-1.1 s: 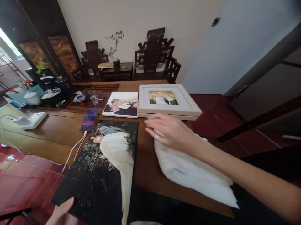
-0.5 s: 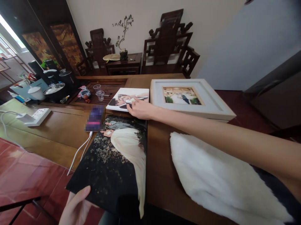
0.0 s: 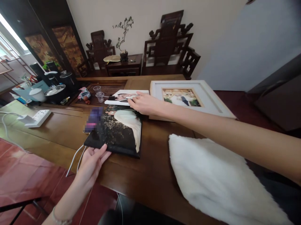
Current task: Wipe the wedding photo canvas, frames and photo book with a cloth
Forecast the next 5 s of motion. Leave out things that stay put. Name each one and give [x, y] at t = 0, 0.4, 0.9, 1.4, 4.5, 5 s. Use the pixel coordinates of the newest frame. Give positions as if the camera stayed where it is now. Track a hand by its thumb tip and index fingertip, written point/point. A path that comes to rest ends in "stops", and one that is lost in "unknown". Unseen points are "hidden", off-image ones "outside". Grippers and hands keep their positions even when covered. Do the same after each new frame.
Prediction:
black wedding photo canvas: [119, 129] [126, 116] [126, 114] [133, 114] [148, 128] [148, 128]
white wedding photo book: [127, 97] [129, 97] [131, 101] [135, 97] [144, 104] [144, 104]
wooden frame with golden-toned wedding photo: [182, 97] [182, 97] [182, 97] [182, 97] hidden [157, 155]
white fluffy cloth: [219, 178] [219, 178] [219, 178] [219, 178] [209, 155] [207, 142]
left hand: [107, 145]/[101, 145] [119, 123]/[122, 127] [123, 114]/[124, 114] [124, 112]/[124, 114] unknown
right hand: [135, 104]/[131, 103] [134, 105]/[129, 101] [134, 113]/[128, 108] [140, 104]/[138, 102] [263, 173]/[252, 176] [214, 156]/[206, 144]

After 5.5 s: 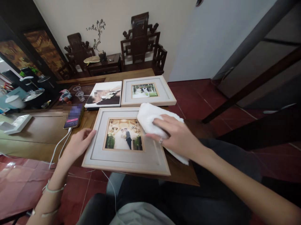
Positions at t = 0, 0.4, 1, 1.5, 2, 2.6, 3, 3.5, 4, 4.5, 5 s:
wooden frame with golden-toned wedding photo: [125, 134] [123, 137] [123, 137] [123, 137] [123, 137] [123, 137] [123, 135] [123, 137] [120, 141] [121, 139] [122, 138]
white fluffy cloth: [161, 124] [162, 109] [166, 99] [169, 99] [167, 99] [176, 99] [159, 115] [152, 129] [147, 119] [155, 144] [151, 126]
left hand: [98, 132]/[95, 131] [140, 106]/[136, 98] [134, 90]/[129, 92] [149, 90]/[142, 86] [143, 77]/[140, 85] [132, 84]/[131, 89] [103, 128]/[97, 122] [98, 136]/[97, 123] [94, 140]/[103, 129] [97, 140]/[105, 128] [103, 138]/[106, 128]
right hand: [149, 133]/[151, 127] [168, 102]/[172, 86] [177, 90]/[188, 78] [169, 103]/[183, 85] [170, 102]/[181, 80] [178, 107]/[191, 70] [180, 130]/[156, 124] [166, 144]/[143, 140] [155, 130]/[136, 122] [168, 167]/[137, 149] [156, 140]/[134, 130]

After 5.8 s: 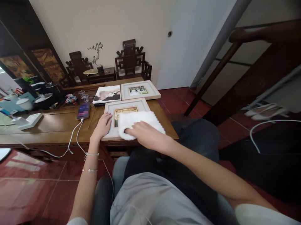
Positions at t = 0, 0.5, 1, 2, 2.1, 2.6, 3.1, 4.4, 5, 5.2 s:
white fluffy cloth: [138, 124] [121, 94] [146, 98] [154, 122] [153, 125] [142, 101] [141, 119] [141, 109] [141, 105] [141, 106]
right hand: [136, 133]/[128, 134] [121, 103]/[113, 103] [145, 105]/[138, 106] [161, 132]/[143, 131] [163, 137]/[143, 135] [142, 111]/[132, 107] [146, 129]/[131, 126] [142, 119]/[129, 117] [143, 115]/[130, 110] [142, 116]/[130, 114]

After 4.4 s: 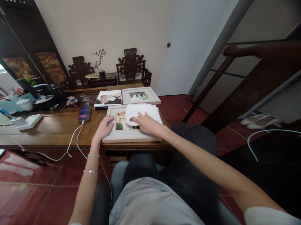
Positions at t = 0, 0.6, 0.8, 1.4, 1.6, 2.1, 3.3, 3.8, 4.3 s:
white fluffy cloth: [142, 114] [143, 110] [143, 112] [142, 107] [143, 106] [136, 120] [138, 107] [135, 107] [136, 121]
right hand: [143, 123]/[131, 121] [144, 120]/[131, 115] [143, 121]/[131, 118] [143, 117]/[131, 111] [142, 115]/[132, 112] [142, 131]/[125, 127] [140, 115]/[127, 112] [147, 116]/[128, 111] [141, 131]/[126, 131]

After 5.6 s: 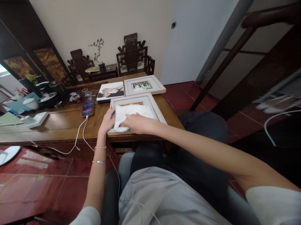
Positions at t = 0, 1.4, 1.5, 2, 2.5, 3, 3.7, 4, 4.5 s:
white fluffy cloth: [132, 116] [162, 114] [161, 114] [160, 116] [158, 94] [133, 96] [164, 113] [145, 93] [148, 116]
left hand: [115, 116]/[119, 107] [113, 116]/[118, 110] [113, 116]/[118, 110] [113, 115]/[118, 110] [114, 115]/[119, 111] [113, 116]/[120, 114] [115, 115]/[117, 109] stops
right hand: [132, 126]/[124, 130] [162, 125]/[151, 130] [162, 125]/[151, 131] [153, 128]/[146, 131] [151, 101]/[144, 101] [131, 103]/[127, 105] [165, 119]/[153, 125] [147, 102]/[135, 101] [152, 125]/[138, 128]

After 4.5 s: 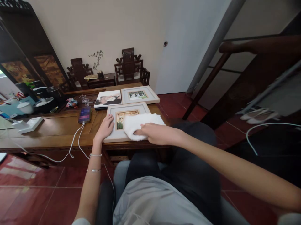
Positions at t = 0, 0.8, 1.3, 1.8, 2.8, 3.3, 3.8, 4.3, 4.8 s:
white fluffy cloth: [143, 125] [143, 121] [138, 107] [140, 128] [141, 124] [131, 124] [139, 125] [152, 123] [139, 126]
right hand: [148, 134]/[135, 136] [145, 130]/[134, 134] [137, 116]/[126, 113] [143, 138]/[129, 141] [138, 135]/[132, 138] [125, 135]/[121, 137] [140, 134]/[129, 137] [147, 134]/[141, 138] [138, 137]/[130, 139]

